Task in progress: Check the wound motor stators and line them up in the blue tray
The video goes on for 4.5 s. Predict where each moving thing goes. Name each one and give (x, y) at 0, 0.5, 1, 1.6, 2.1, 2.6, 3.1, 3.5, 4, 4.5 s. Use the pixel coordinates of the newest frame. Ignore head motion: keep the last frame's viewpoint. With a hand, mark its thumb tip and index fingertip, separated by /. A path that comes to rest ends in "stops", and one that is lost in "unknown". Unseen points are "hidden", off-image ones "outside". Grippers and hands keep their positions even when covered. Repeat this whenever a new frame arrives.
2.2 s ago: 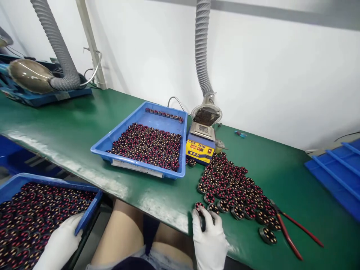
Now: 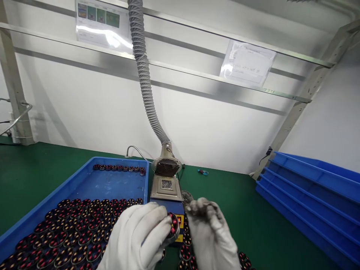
wound motor stator with red coils: (171, 227) (163, 214) (163, 216) (154, 215) (160, 210) (160, 212) (158, 212) (150, 222) (156, 219) (157, 217)
left hand: (164, 238)/(166, 221) (162, 223)/(167, 206) (151, 219)/(156, 200) (154, 217)/(159, 203) (158, 235)/(160, 194) (164, 228)/(168, 206) (160, 220)/(164, 204) (138, 196)/(145, 192) (140, 203)/(146, 196) (145, 213)/(151, 203)
right hand: (205, 214)/(206, 211) (165, 217)/(162, 199) (170, 211)/(159, 204) (163, 216)/(159, 201) (172, 208)/(161, 205) (168, 212)/(163, 205) (165, 211)/(162, 205) (159, 214)/(146, 212) (163, 217)/(157, 210) (165, 214)/(158, 204)

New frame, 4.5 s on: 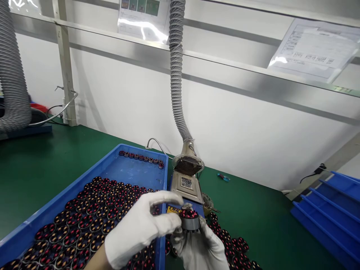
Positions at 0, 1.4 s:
left hand: (178, 212)/(182, 202) (187, 206)/(185, 200)
right hand: (200, 219)/(189, 205) (186, 224)/(195, 219)

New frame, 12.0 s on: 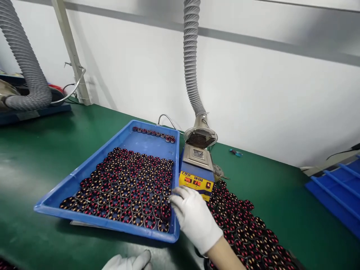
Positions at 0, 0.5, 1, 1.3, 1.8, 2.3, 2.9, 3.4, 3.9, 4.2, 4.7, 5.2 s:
wound motor stator with red coils: hidden hidden (171, 202) (209, 185) (210, 186) (206, 187) (200, 175) (195, 177) (200, 174) (195, 176) (195, 179) (198, 177)
wound motor stator with red coils: hidden hidden (180, 191) (222, 179) (240, 186) (239, 188) hidden hidden hidden hidden hidden hidden
right hand: (175, 202)/(169, 199) (156, 210)/(163, 210) (182, 190)/(183, 194) (225, 186)/(214, 170) (215, 181)/(212, 177) (211, 182)/(209, 183) (205, 173)/(193, 159) (202, 173)/(190, 163) (210, 175)/(194, 163) (205, 177)/(192, 164) (209, 181)/(193, 165) (210, 180)/(196, 164)

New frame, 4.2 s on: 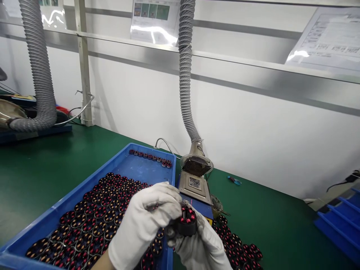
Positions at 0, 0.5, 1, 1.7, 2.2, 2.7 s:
wound motor stator with red coils: (187, 220) (188, 223) (190, 222) (192, 213) (192, 221) (185, 228)
wound motor stator with red coils: hidden hidden hidden (209, 232) (212, 254) (202, 256)
left hand: (177, 205)/(179, 210) (179, 214)/(183, 213) (174, 217)/(186, 225) (176, 208)/(178, 192) (181, 197)/(178, 184) (187, 211)/(184, 198)
right hand: (198, 221)/(185, 202) (201, 226)/(186, 204) (202, 226)/(189, 203) (184, 218)/(196, 206) (185, 223)/(200, 223) (178, 232)/(194, 228)

